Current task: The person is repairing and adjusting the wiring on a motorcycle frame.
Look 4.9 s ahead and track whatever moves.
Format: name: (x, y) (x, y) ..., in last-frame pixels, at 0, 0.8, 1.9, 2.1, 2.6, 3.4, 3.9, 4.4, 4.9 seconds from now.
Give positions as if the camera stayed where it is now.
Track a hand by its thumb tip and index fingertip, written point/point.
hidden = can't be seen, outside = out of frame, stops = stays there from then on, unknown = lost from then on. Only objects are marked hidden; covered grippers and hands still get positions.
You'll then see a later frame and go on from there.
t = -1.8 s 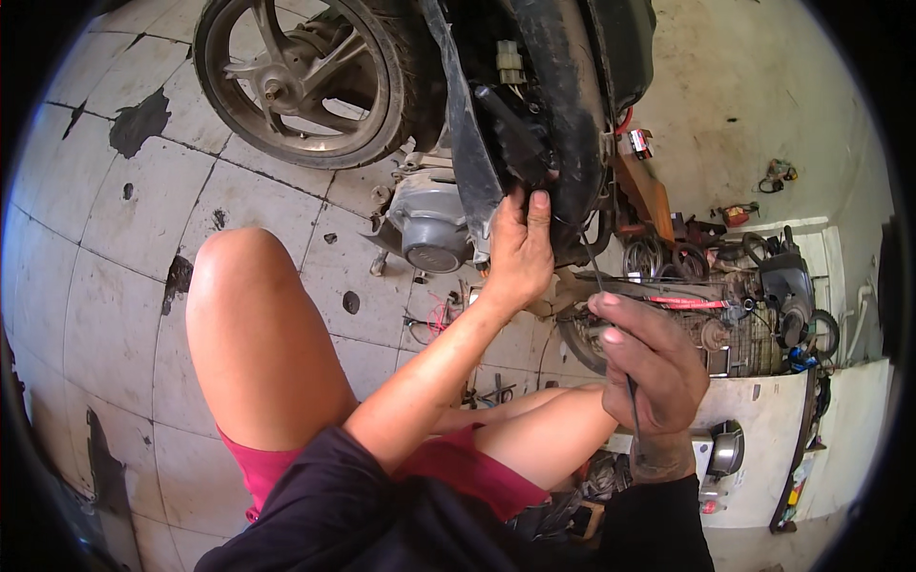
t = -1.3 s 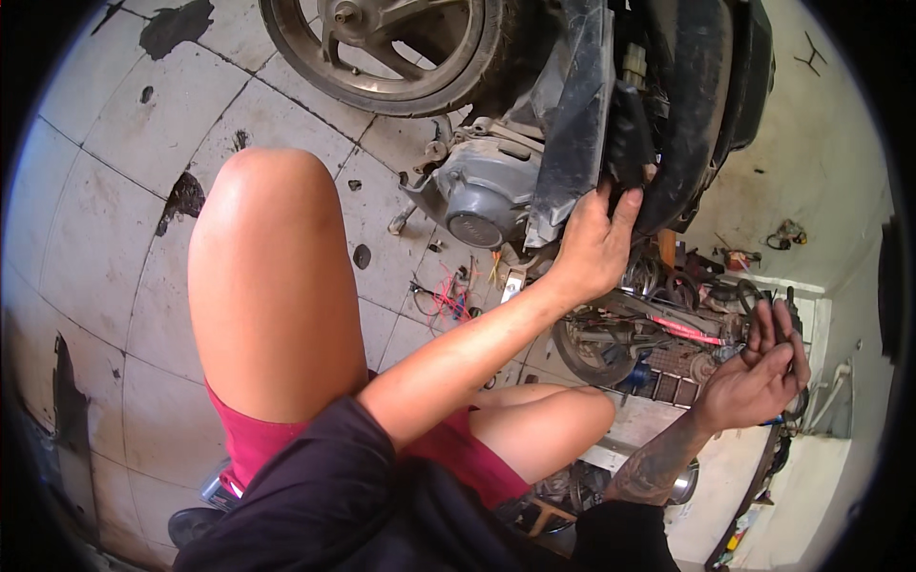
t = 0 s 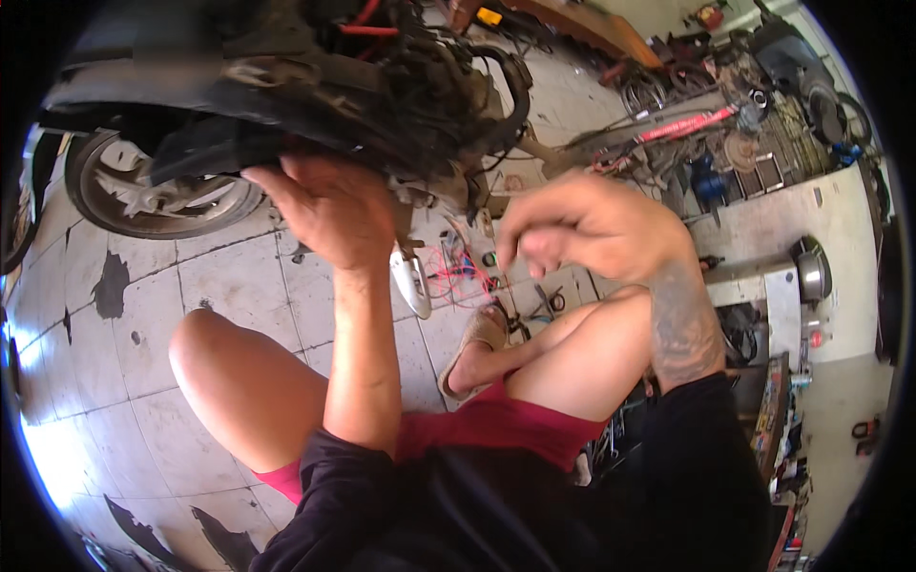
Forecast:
black zip tie: hidden hidden hidden hidden (875, 311) (534, 362) (709, 282) (688, 294) (687, 287)
black zip tie: hidden hidden hidden (535, 319) (648, 100) (430, 267) (485, 328) (497, 316) (499, 305)
black electronic module box: (208, 150) (207, 161) (232, 112) (233, 108) (231, 116) (226, 131) stops
left hand: (244, 169)/(282, 95) (257, 147)/(286, 96) (334, 110)/(362, 78) (338, 104)/(369, 74) (333, 109)/(352, 79) (370, 212)/(381, 175) (436, 238)/(473, 208) (457, 234)/(481, 200) (463, 232)/(483, 199)
right hand: (526, 244)/(509, 259) (469, 259)/(483, 260) (529, 305)/(530, 302) (540, 321)/(541, 316) (583, 114)/(576, 79) (496, 330)/(513, 322) (685, 303)/(665, 271) (662, 340)/(682, 292) (664, 315)/(679, 273)

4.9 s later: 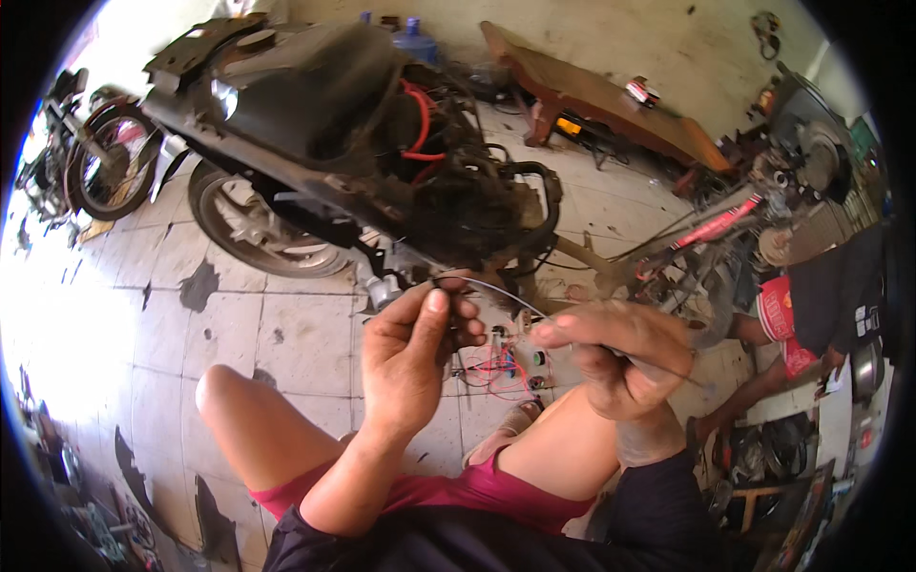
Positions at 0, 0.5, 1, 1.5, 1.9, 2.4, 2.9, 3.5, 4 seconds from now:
black zip tie: (572, 332) (572, 303) (593, 360) (570, 375) (539, 402) (472, 398) (507, 402) (530, 343) (548, 396)
black zip tie: (458, 350) (450, 363) (501, 393) (498, 399) (469, 353) (436, 380) (445, 364) (457, 344) (408, 236)
left hand: (433, 294)/(458, 276) (418, 277)/(436, 291) (478, 302)/(514, 293) (478, 309)/(523, 299) (484, 346)/(501, 350) (459, 371)/(468, 387) (477, 391)/(483, 381) (467, 355)/(457, 358) (397, 231)/(389, 201)
right hand: (552, 355)/(558, 319) (550, 318)/(541, 299) (538, 333)/(539, 311) (530, 354)/(525, 324) (500, 332)/(497, 310) (471, 362)/(461, 361) (493, 353)/(487, 352) (471, 339)/(452, 321) (506, 333)/(515, 302)

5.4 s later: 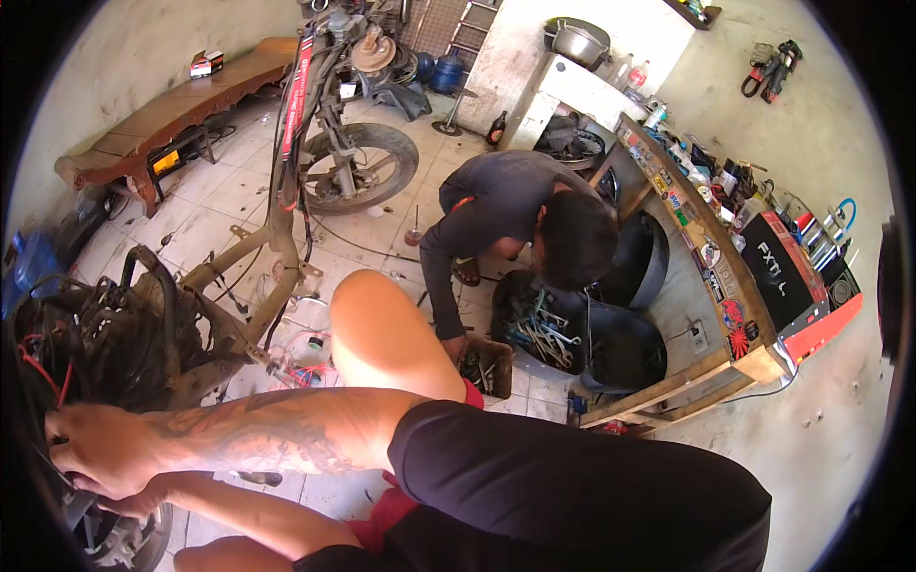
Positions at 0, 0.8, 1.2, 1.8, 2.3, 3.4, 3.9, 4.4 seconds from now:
black zip tie: hidden hidden hidden hidden (49, 431) hidden (65, 462) (71, 473)
black zip tie: hidden hidden hidden (148, 536) (112, 495) (126, 519) (112, 525) (125, 534)
left hand: (207, 365)/(200, 337) (155, 445)/(145, 434) (116, 496)/(109, 495) (114, 484)/(96, 449) (112, 475)/(98, 445) (138, 521)/(143, 530) (121, 522)/(124, 526) (137, 519)/(142, 530)

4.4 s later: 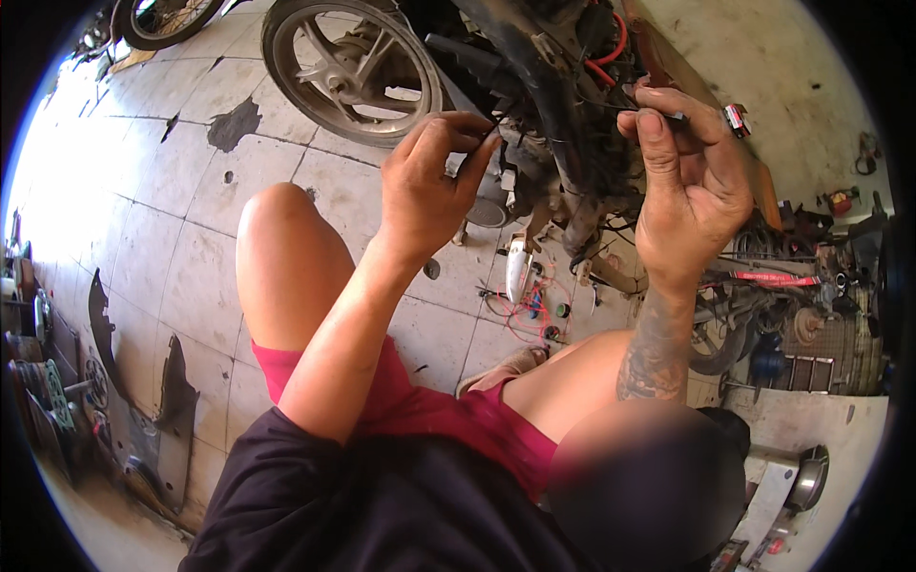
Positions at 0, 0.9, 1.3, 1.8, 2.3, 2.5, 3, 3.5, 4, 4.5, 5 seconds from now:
black zip tie: (655, 113) (684, 154) (647, 140) (633, 160) (664, 163) (629, 186) (645, 132) (625, 128) (673, 185) (625, 125) (566, 110)
black zip tie: (501, 122) (555, 148) (573, 127) (612, 84) (632, 111) (617, 135) (582, 104) (595, 96) (590, 100) (538, 114) (529, 115)
left hand: (488, 137)/(476, 141) (524, 137)/(534, 148) (522, 127)/(549, 117) (520, 122)/(541, 95) (515, 105)/(553, 85) (516, 106)/(548, 84) (523, 122)/(553, 89) (543, 125)/(566, 88) (518, 130)/(537, 120) (526, 133)/(519, 131) (521, 122)/(524, 113)
right hand: (641, 117)/(655, 100) (707, 170)/(716, 151) (718, 193)/(733, 167) (695, 265)/(718, 233) (613, 310)/(630, 278) (584, 264)/(670, 208) (592, 105)/(597, 87) (594, 85)/(596, 75) (615, 90)/(625, 87) (613, 131)/(619, 104) (573, 126)/(575, 106)

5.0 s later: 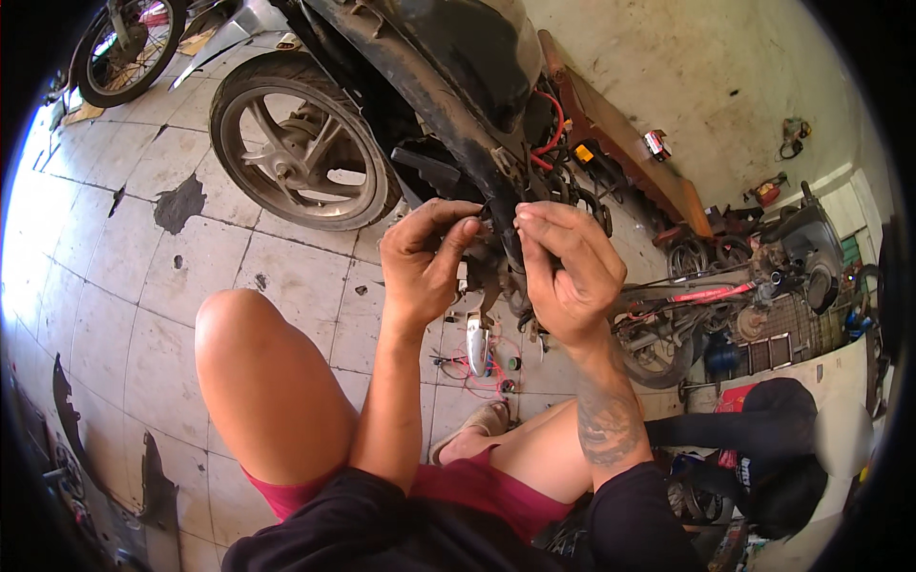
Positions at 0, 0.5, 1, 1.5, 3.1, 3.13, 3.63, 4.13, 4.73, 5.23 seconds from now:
black zip tie: (521, 217) (501, 207) (487, 207) (460, 227) (541, 159) (550, 157) (545, 177) (557, 199) (550, 186) (559, 191)
black zip tie: (482, 214) (480, 217) (474, 216) (455, 233) (446, 222) (446, 223) (467, 211) stops
black electronic module box: (429, 169) (429, 169) (429, 169) (429, 169) (429, 169) (429, 169) (412, 173) (414, 156) (417, 138) (425, 142)
left hand: (476, 221)/(477, 212) (475, 219)/(479, 220) (478, 220)/(478, 214) (468, 236)/(460, 228) (443, 224)/(431, 229) (444, 224)/(433, 230) (448, 204)/(428, 203) (462, 166)/(424, 155) (469, 195)/(454, 152) (468, 216)/(455, 158)
right hand: (526, 228)/(531, 216) (512, 213)/(511, 198) (499, 220)/(494, 206) (472, 245)/(478, 233) (558, 133)/(565, 136) (569, 129)/(575, 133) (596, 153)/(582, 152) (551, 181)/(558, 164) (554, 178)/(565, 167) (553, 171)/(566, 172)

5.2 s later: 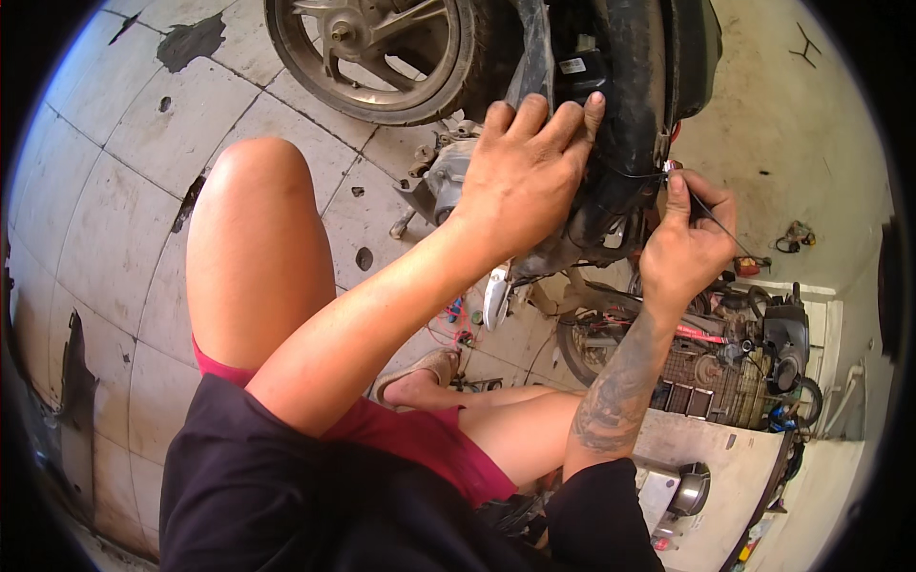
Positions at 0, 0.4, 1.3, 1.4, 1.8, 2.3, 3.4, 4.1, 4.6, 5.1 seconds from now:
black zip tie: (618, 172) (618, 172) (618, 172) (618, 172) (577, 180) (570, 179) (560, 192) (598, 194) (618, 167) (614, 169)
black electronic module box: (584, 77) (581, 76) (580, 73) (577, 72) (580, 75) (581, 99) (583, 94) stops
left hand: (572, 169)/(594, 109) (569, 156)/(593, 100) (569, 153)/(586, 99) (561, 152)/(585, 97) (553, 124)/(585, 92) (550, 139)/(597, 100) (498, 74)/(508, 28) (540, 143)/(515, 105) (546, 76)/(521, 34) (581, 136)/(519, 30)
right hand: (674, 175)/(681, 183) (685, 178)/(690, 184) (593, 177)/(568, 166) (590, 167)/(561, 156) (576, 160)/(549, 162) (577, 164)/(553, 178) (573, 196)/(543, 200) (559, 183)/(548, 193) (578, 154)/(558, 147) (575, 157)/(563, 156)

